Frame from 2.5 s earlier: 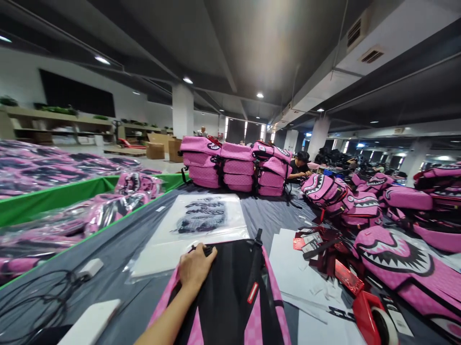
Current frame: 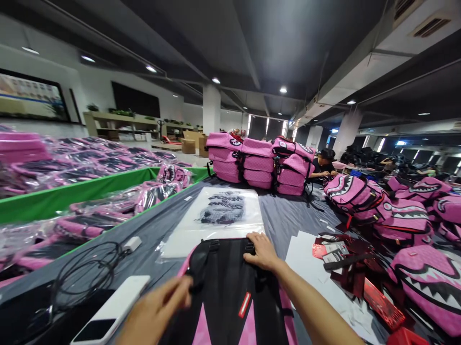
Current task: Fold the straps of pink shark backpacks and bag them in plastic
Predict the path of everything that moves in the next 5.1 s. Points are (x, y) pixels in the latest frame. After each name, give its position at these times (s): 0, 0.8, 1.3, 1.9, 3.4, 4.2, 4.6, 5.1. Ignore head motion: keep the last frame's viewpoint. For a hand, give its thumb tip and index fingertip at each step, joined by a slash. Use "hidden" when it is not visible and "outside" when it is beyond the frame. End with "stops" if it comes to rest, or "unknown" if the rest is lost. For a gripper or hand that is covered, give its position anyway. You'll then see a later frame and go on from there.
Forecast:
pink shark backpack: (230, 302) (228, 322) (230, 334) (224, 342) (221, 328) (220, 317) (224, 298) (218, 294)
right hand: (246, 257)/(246, 237) (248, 273)/(246, 253) (245, 260)/(248, 252) (237, 280)/(238, 261) outside (254, 265)/(246, 252) (251, 251)/(251, 244) (210, 238)/(214, 238)

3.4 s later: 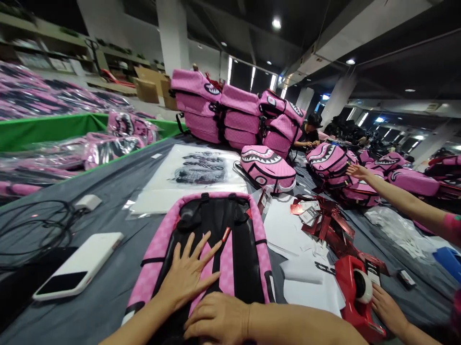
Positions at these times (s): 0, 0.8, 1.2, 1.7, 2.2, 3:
pink shark backpack: (205, 268) (203, 260) (206, 247) (200, 244) (203, 240) (199, 277)
clear plastic bag: (193, 175) (193, 175) (193, 175) (196, 176) (198, 169) (197, 242)
left hand: (216, 274)/(219, 245) (223, 241)/(221, 220) (223, 242)/(223, 219) (221, 249)/(222, 219) (222, 245)/(223, 219) (200, 263)/(197, 266)
right hand: outside/(185, 338) (235, 220)/(228, 210) (233, 209)/(232, 203) (187, 197)/(192, 197) (213, 158)/(211, 162) (207, 260)/(211, 252)

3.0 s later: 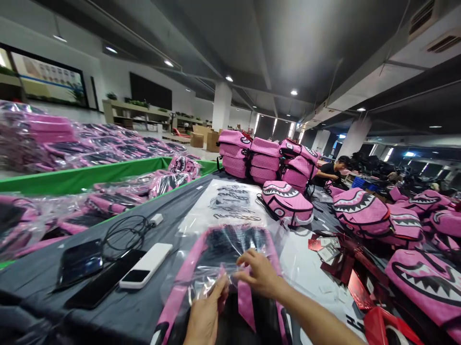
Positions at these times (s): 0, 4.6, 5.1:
pink shark backpack: (227, 287) hidden (243, 255)
clear plastic bag: (227, 257) hidden (243, 267)

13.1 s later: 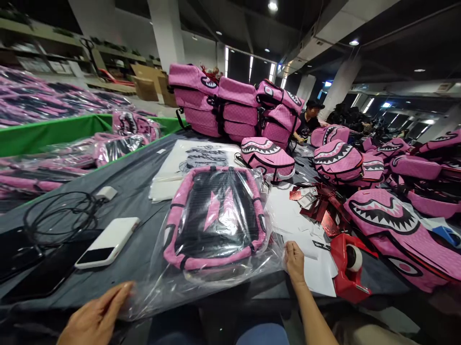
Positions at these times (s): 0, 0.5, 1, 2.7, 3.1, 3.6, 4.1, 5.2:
clear plastic bag: (215, 233) (215, 230) (217, 223) hidden (212, 224) (212, 223) stops
strip of clear tape: hidden hidden hidden (298, 286) (237, 252) hidden hidden hidden
right hand: (289, 239)/(285, 248) (290, 239)/(285, 247) (286, 236)/(285, 244) (299, 282)/(300, 295) (235, 259)/(240, 258) (239, 254)/(246, 246) (231, 273)/(242, 252) (366, 282)/(370, 288)

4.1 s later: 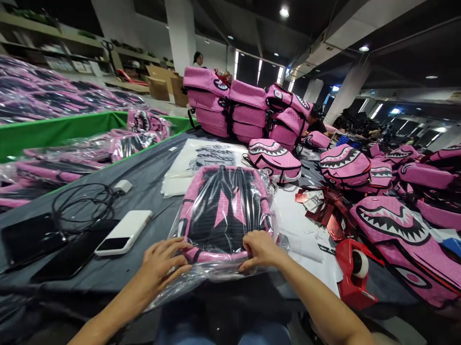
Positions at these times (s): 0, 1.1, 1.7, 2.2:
strip of clear tape: hidden (371, 289) (221, 276) (216, 238)
left hand: (192, 267)/(189, 268) (196, 257)/(193, 260) stops
right hand: (238, 272)/(248, 251) (373, 291)/(376, 298) (217, 286)/(227, 286) (211, 245)/(213, 236)

